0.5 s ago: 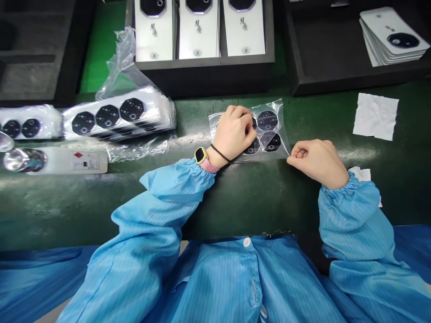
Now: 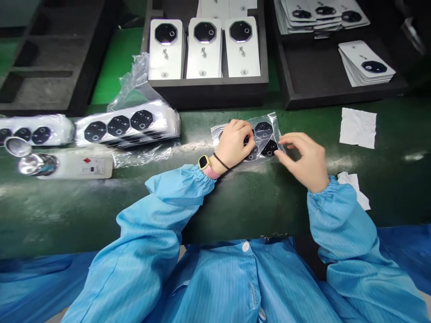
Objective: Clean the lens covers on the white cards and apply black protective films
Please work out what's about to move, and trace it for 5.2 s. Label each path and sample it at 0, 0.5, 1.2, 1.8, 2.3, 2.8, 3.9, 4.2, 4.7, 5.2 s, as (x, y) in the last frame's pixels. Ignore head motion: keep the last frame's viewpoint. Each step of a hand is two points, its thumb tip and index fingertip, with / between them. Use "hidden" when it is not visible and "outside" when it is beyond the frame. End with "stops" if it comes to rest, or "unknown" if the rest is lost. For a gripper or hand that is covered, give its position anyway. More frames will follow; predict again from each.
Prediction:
sheet of six black protective films: (252, 140) (251, 140) (252, 139) (255, 139) (270, 142) (273, 142) (279, 135) stops
clear plastic cover film: (259, 129) (251, 132) (235, 134) (238, 127) (224, 123) (177, 117) (224, 174) (218, 158) (213, 146) (212, 143)
left hand: (248, 136)/(250, 141) (239, 131)/(239, 137) (213, 125)/(211, 129) (214, 118)/(210, 126) (182, 118)/(189, 128) (99, 109)/(111, 124) (200, 223)/(201, 233) (195, 197)/(197, 204) (185, 177)/(191, 184) (181, 173)/(188, 180)
right hand: (276, 149)/(275, 143) (263, 155)/(270, 134) (267, 154)/(276, 134) (253, 158)/(275, 120) (266, 159)/(291, 121) (268, 160)/(291, 123) (217, 146)/(208, 141) (216, 121)/(211, 123) (216, 105)/(209, 113) (214, 102)/(208, 111)

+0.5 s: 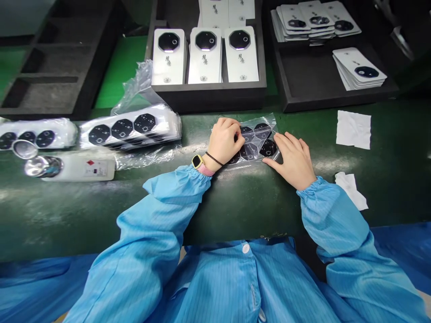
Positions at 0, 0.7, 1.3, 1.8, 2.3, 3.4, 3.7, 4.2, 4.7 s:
sheet of six black protective films: (251, 142) (252, 141) (254, 141) (269, 143) (272, 144) (277, 137) stops
clear plastic cover film: (251, 135) (234, 137) (238, 129) (224, 126) (179, 120) (224, 175) (218, 160) (213, 148) (212, 145)
left hand: (239, 134)/(239, 139) (214, 128)/(211, 132) (215, 121)/(211, 128) (184, 120)/(191, 130) (107, 113)/(118, 127) (202, 223)/(202, 233) (196, 197)/(198, 205) (187, 178)/(192, 185) (182, 174)/(189, 181)
right hand: (263, 156)/(268, 137) (266, 155)/(275, 136) (253, 160)/(274, 123) (266, 160)/(289, 124) (267, 161)/(289, 126) (218, 147)/(209, 142) (217, 124)/(212, 126) (217, 108)/(210, 116) (215, 105)/(209, 114)

